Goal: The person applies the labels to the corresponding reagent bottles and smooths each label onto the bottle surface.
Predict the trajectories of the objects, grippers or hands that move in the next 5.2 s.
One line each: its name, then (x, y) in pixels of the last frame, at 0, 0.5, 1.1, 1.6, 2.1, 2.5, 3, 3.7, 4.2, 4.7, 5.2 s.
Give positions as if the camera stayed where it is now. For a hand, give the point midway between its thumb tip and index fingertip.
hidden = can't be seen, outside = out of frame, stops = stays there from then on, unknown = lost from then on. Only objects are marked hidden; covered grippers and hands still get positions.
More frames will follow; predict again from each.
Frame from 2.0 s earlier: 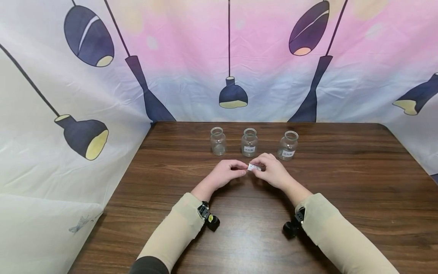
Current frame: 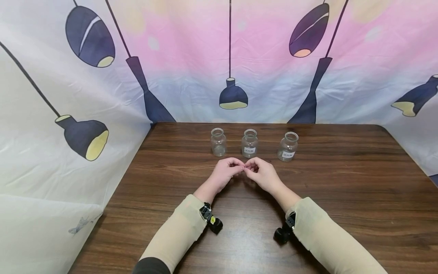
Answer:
left hand: (239, 168) (240, 167) (241, 167) (240, 167) (239, 167) (239, 167) (239, 168) (238, 168) (238, 167) (236, 168) (228, 168)
right hand: (240, 169) (242, 168) (243, 167) (242, 168) (240, 168) (240, 168) (241, 168) (239, 168) (239, 168) (239, 167) (248, 162)

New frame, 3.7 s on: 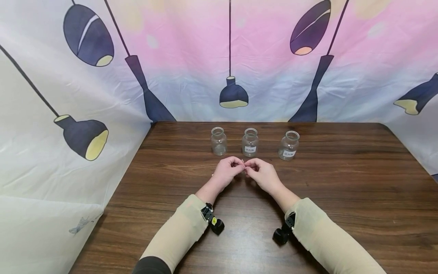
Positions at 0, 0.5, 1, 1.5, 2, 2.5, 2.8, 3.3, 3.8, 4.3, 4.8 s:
white printed adhesive label: (245, 166) (245, 166) (244, 167) (248, 160) (247, 159) (245, 159) (243, 159) (240, 158) (233, 157) (228, 155) (223, 155)
white label backing paper: hidden hidden hidden (239, 163) (234, 163) (224, 164) (220, 167) (216, 168) stops
left hand: (239, 167) (238, 167) (236, 167) (228, 168) (223, 169) (214, 169) (210, 171) (208, 163) (224, 161) (220, 157) (213, 156)
right hand: (240, 168) (239, 168) (239, 167) (249, 161) (249, 160) (247, 159) (245, 159) (242, 158) (234, 157) (222, 161) (225, 155)

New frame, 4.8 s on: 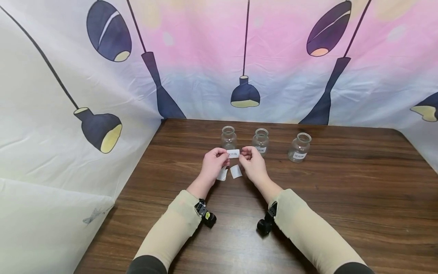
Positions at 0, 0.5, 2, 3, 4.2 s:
white printed adhesive label: (233, 154) (232, 150) (228, 147) stops
left hand: (223, 154) (222, 151) (219, 147) (214, 140) (218, 138)
right hand: (235, 154) (233, 152) (229, 150) (231, 142) (227, 138)

